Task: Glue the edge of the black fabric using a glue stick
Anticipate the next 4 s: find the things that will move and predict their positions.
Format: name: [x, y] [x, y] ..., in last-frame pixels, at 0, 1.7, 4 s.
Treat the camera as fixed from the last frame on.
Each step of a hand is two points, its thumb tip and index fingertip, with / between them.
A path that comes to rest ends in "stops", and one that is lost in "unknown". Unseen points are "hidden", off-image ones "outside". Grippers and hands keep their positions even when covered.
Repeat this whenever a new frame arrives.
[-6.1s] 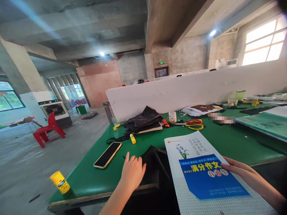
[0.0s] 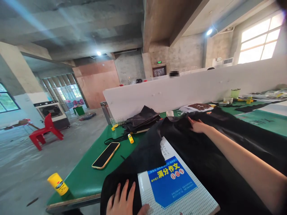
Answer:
blue and white paperback book: [173, 179] [181, 167] [170, 170]
large black fabric sheet: [197, 152] [224, 161] [207, 167]
left hand: [144, 201]/[133, 183] [136, 199]/[136, 178] [164, 201]/[164, 181]
right hand: [189, 125]/[188, 117] [216, 181]/[200, 170] [228, 178]/[227, 180]

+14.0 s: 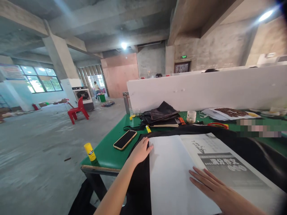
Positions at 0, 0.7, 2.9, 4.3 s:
large black fabric sheet: [193, 164] [189, 166] [188, 168] [193, 166]
left hand: [152, 146]/[150, 139] [129, 144]/[121, 138] [128, 194]/[130, 193] [168, 139]/[166, 134]
right hand: [233, 213]/[192, 181] [156, 156]/[150, 155] unknown

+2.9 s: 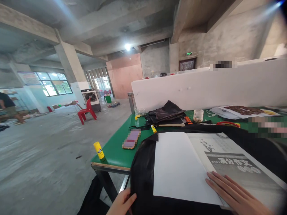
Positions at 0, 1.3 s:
left hand: [135, 191]/[137, 190] [174, 139]/[171, 134]

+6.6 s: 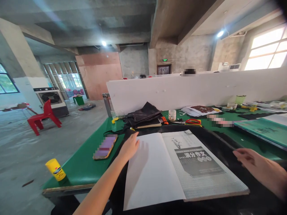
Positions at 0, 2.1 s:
large black fabric sheet: [184, 164] [177, 166]
left hand: [138, 141]/[139, 134] [210, 182]/[209, 169]

